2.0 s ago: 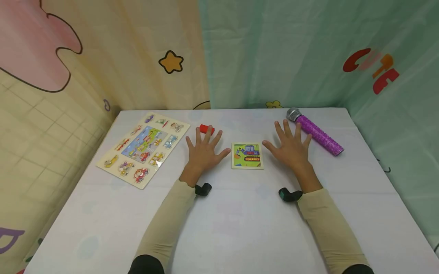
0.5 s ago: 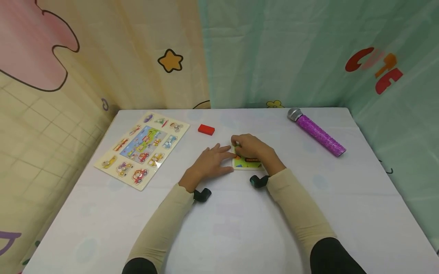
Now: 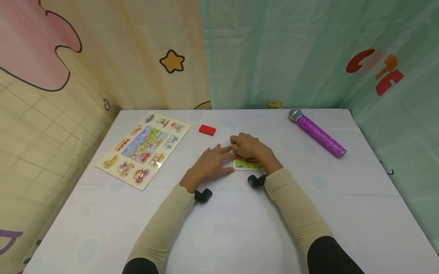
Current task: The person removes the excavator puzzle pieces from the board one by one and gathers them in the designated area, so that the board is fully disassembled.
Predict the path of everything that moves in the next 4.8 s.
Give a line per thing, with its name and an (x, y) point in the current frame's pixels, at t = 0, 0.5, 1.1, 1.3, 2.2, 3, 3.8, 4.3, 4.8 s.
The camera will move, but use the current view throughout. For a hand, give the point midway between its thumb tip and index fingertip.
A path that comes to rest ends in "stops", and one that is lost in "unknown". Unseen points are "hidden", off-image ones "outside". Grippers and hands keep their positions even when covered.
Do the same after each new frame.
green corner puzzle piece with excavator arm: hidden hidden hidden hidden hidden (239, 149) (240, 148) (278, 147) (278, 151)
right hand: (232, 148) (235, 147) (233, 148) (233, 148) (234, 147) (239, 146) (241, 144) (280, 144) (281, 148)

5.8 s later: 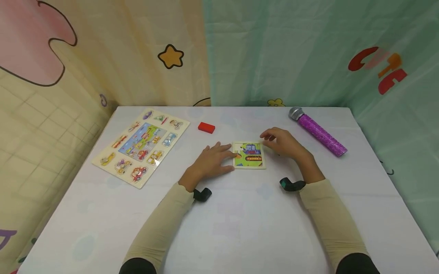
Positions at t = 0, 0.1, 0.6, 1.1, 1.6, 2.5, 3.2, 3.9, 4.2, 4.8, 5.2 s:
green edge puzzle piece with cab top: (249, 147) (249, 147) (247, 146) (248, 146) (249, 145) (259, 135) (293, 151) stops
right hand: (263, 140) (252, 144) (240, 149) (242, 148) (248, 145) (263, 138) (300, 153) (294, 147) unknown

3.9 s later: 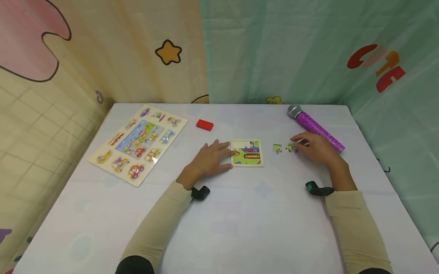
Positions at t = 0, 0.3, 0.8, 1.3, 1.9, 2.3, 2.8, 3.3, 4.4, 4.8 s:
green corner puzzle piece with purple cab window: (256, 145) (256, 145) (256, 144) (256, 143) (258, 140) (301, 142) (308, 150) stops

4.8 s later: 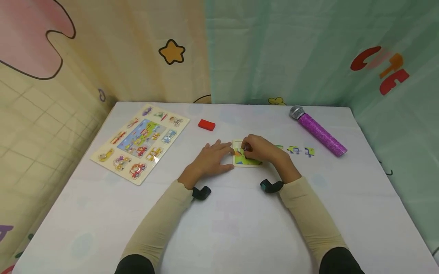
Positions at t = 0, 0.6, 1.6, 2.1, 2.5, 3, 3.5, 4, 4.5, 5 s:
green puzzle piece with orange bucket: (239, 153) (239, 152) (240, 152) (255, 144) (280, 161) (280, 161) (279, 161) hidden hidden hidden
right hand: (242, 151) (242, 151) (242, 150) (260, 142) (285, 158) (285, 160) (282, 157) (248, 150) stops

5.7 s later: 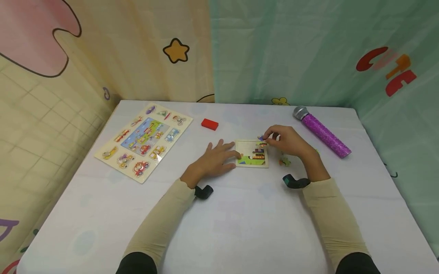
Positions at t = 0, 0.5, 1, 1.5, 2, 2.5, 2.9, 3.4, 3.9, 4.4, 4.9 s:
purple and red center puzzle piece: (263, 140) (300, 165) (299, 164) (299, 164) (299, 163) hidden hidden hidden hidden hidden (299, 163)
puzzle piece with purple body and red track: (260, 154) (260, 154) (260, 154) (260, 154) (260, 154) (260, 154) (260, 154) (259, 153) (259, 153) (260, 152) (271, 142)
right hand: (265, 141) (302, 163) (302, 164) (302, 163) (302, 161) (267, 151) (260, 154) (261, 154) (262, 152) (263, 150) (275, 140)

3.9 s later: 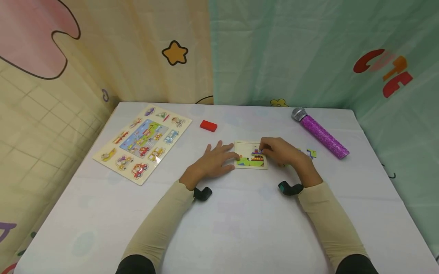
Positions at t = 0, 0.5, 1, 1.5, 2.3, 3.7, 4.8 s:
puzzle piece with purple body and red track: (258, 154) (259, 153) (270, 143) (313, 164) stops
right hand: (260, 153) (262, 151) (274, 141) (316, 161) (316, 163) (241, 160) (243, 160)

